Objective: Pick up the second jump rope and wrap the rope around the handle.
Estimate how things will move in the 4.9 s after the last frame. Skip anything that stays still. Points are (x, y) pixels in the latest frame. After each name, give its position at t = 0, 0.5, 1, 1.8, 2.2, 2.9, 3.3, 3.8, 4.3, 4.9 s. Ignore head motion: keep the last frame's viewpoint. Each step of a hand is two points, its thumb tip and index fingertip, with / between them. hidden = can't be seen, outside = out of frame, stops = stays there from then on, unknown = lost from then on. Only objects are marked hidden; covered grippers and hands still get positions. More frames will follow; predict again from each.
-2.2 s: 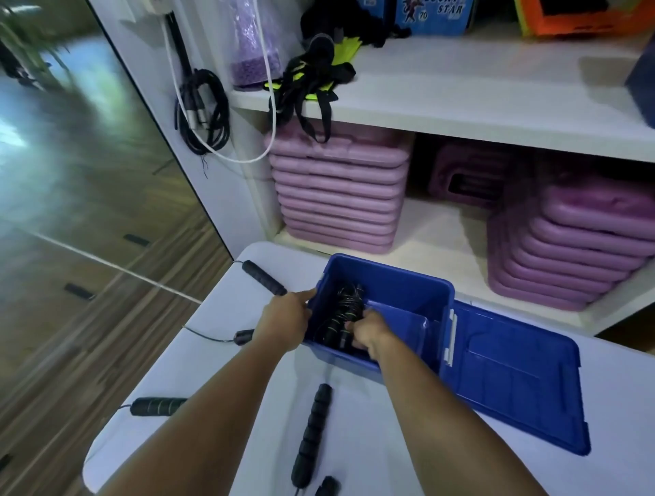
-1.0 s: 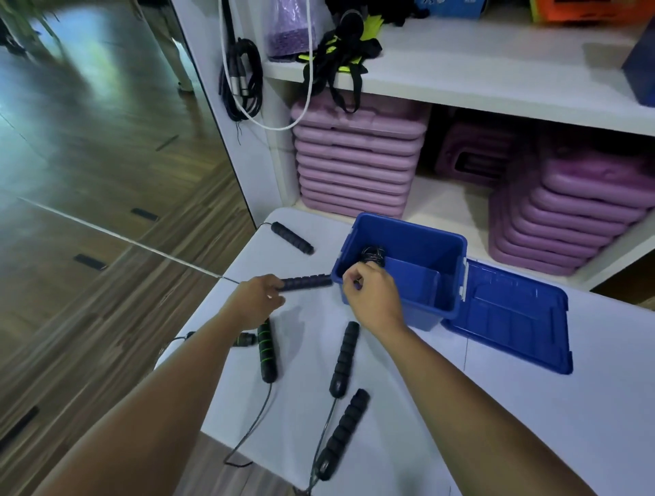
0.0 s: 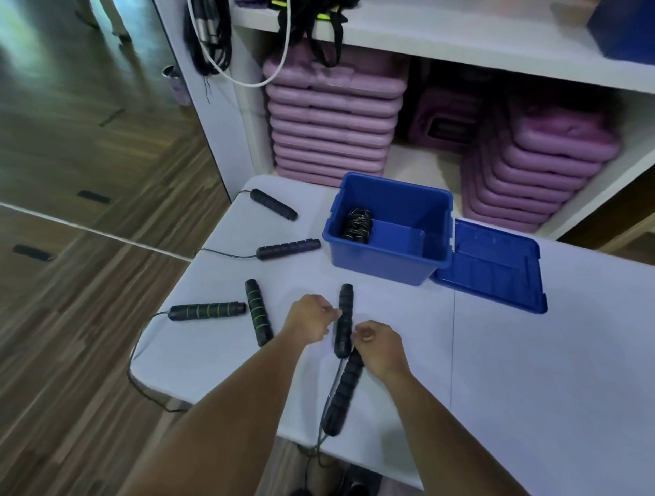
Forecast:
jump rope with black handles: (344, 356) (347, 358) (352, 307) (401, 218) (486, 178) (606, 146) (540, 208) (488, 138) outside (540, 16)
left hand: (338, 313)/(330, 318) (357, 326)/(342, 317) (344, 308)/(354, 312) (416, 204)/(430, 193) (538, 164)/(529, 160) outside (552, 211)/(651, 137) (507, 202)/(491, 189) outside outside
right hand: (353, 335)/(353, 334) (361, 357)/(372, 361) (391, 280)/(388, 275) (448, 204)/(454, 176) (554, 196)/(552, 173) outside (623, 246)/(581, 204) outside outside outside

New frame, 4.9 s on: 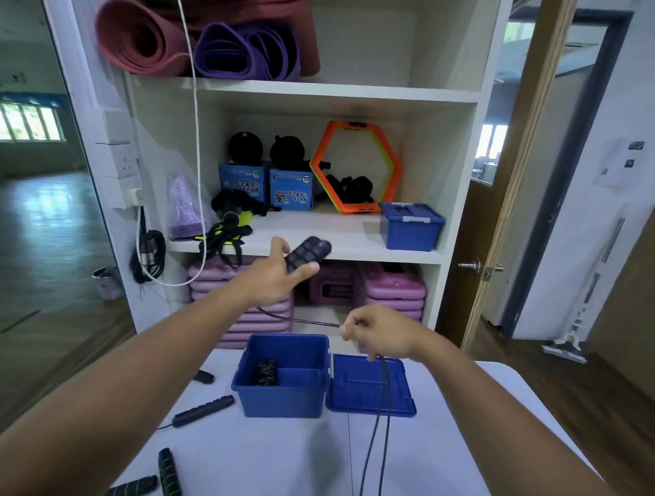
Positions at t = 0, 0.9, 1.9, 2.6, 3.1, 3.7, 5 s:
jump rope with black handles: (297, 262) (336, 316) (298, 249) (326, 314) (345, 316) (316, 264) (336, 276)
left hand: (315, 265)/(288, 257) (326, 341)/(335, 303) (298, 278)/(285, 251) (308, 336)/(312, 297) (327, 342)/(335, 290) (308, 286)/(296, 256) (324, 308)/(315, 266)
right hand: (339, 327)/(345, 343) (356, 287)/(356, 289) (336, 333)/(322, 335) (353, 282)/(344, 283) (365, 280)/(360, 283) (342, 325)/(329, 328) (355, 305)/(341, 320)

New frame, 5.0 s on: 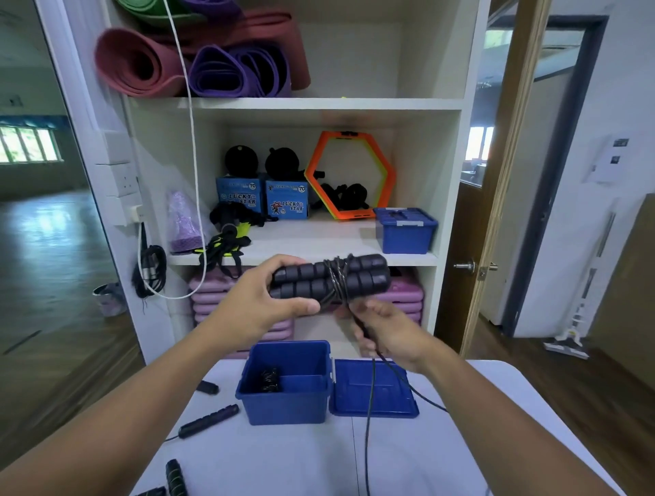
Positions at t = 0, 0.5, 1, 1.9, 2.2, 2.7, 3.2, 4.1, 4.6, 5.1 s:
jump rope with black handles: (331, 280) (305, 290) (354, 314) (311, 316) (343, 349) (319, 298) (293, 316) (343, 322) (326, 298) (322, 287)
left hand: (320, 310)/(310, 271) (296, 310)/(289, 277) (336, 346)/(333, 296) (300, 334)/(301, 300) (329, 372)/(333, 328) (309, 310)/(299, 293) (288, 329)/(276, 309) (322, 343)/(317, 306) (318, 307)/(306, 312) (328, 314)/(326, 293)
right hand: (350, 307)/(338, 323) (337, 312)/(343, 324) (362, 281)/(361, 287) (330, 305)/(328, 310) (346, 294)/(345, 295) (329, 340)/(321, 353) (323, 344)/(328, 349) (350, 312)/(347, 318) (324, 313)/(334, 340) (328, 304)/(335, 304)

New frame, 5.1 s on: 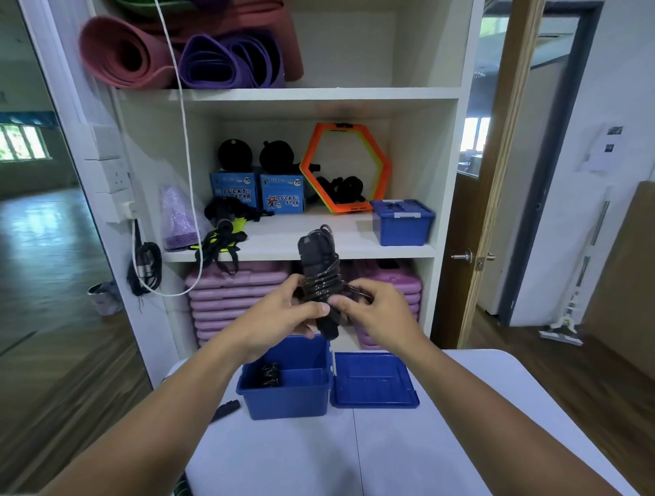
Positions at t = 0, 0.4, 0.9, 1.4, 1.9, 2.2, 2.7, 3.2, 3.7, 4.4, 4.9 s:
jump rope with black handles: (322, 280) (314, 273) (304, 281) (309, 286) (319, 298) (319, 317) (315, 294) (317, 291) (326, 297) (315, 301) (313, 300)
left hand: (329, 308)/(326, 286) (327, 284)/(324, 275) (312, 276)/(316, 280) (316, 279)/(319, 286) (303, 283)/(268, 262) (315, 347)/(308, 313) (319, 312)/(316, 276) (334, 301)/(324, 285) (339, 313)/(326, 295) (332, 314)/(314, 272) (326, 305)/(309, 266)
right hand: (329, 297)/(335, 297) (317, 298)/(330, 286) (351, 267)/(362, 295) (330, 304)/(346, 288) (345, 314)/(354, 302) (341, 322)/(360, 306) (330, 277)/(342, 301) (343, 278)/(341, 293) (349, 257)/(348, 268) (341, 290)/(341, 295) (342, 272)/(336, 269)

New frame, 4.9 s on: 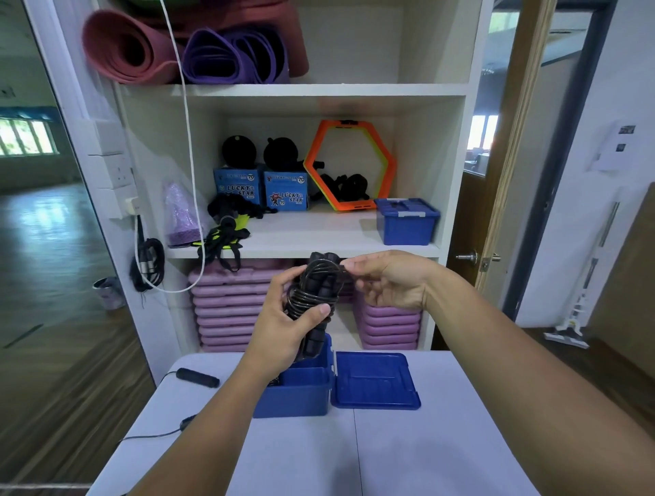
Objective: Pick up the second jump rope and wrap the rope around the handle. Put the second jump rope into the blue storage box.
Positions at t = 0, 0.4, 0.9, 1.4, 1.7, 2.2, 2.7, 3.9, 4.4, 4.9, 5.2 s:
jump rope with black handles: (313, 301) (312, 296) (314, 302) (310, 319) (309, 302) (307, 288) (286, 294) (292, 334) (296, 353) (289, 372) (291, 378)
left hand: (327, 306)/(310, 266) (323, 306)/(304, 278) (323, 315)/(305, 280) (313, 333)/(302, 293) (317, 309)/(301, 269) (319, 280)/(296, 256) (273, 276)/(276, 276) (270, 335)/(269, 333) (240, 363)/(251, 351) stops
right hand: (343, 273)/(338, 270) (340, 251)/(338, 244) (338, 248)/(333, 248) (344, 269)/(330, 271) (329, 283)/(328, 281) (326, 282)/(321, 274) (313, 284)/(294, 287) (296, 334)/(294, 336) (297, 352)/(299, 353) (291, 374)/(293, 375) (292, 379)/(294, 385)

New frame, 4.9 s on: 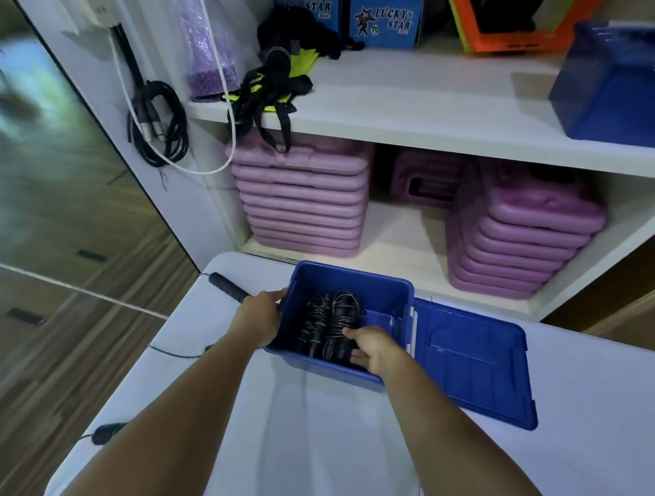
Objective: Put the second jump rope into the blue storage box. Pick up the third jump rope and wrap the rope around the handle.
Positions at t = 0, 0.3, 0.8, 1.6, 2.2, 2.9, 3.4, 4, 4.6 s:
jump rope with green-striped handles: (108, 434) (108, 434) (108, 434) (160, 440) (117, 445) (73, 450) (185, 468) (240, 486) (217, 441)
left hand: (272, 310)/(293, 288) (274, 309)/(291, 286) (276, 310)/(287, 285) (124, 443)/(145, 423) (108, 431)/(110, 428) (58, 421)/(57, 411) (176, 418)/(167, 412) (199, 430)/(256, 349) (215, 437)/(230, 365)
right hand: (343, 332)/(347, 332) (345, 333)/(347, 340) (349, 315)/(366, 312) (177, 465)/(206, 461) (150, 472)/(149, 480) (131, 474)/(117, 463) outside/(212, 465) outside/(259, 483) outside/(327, 473)

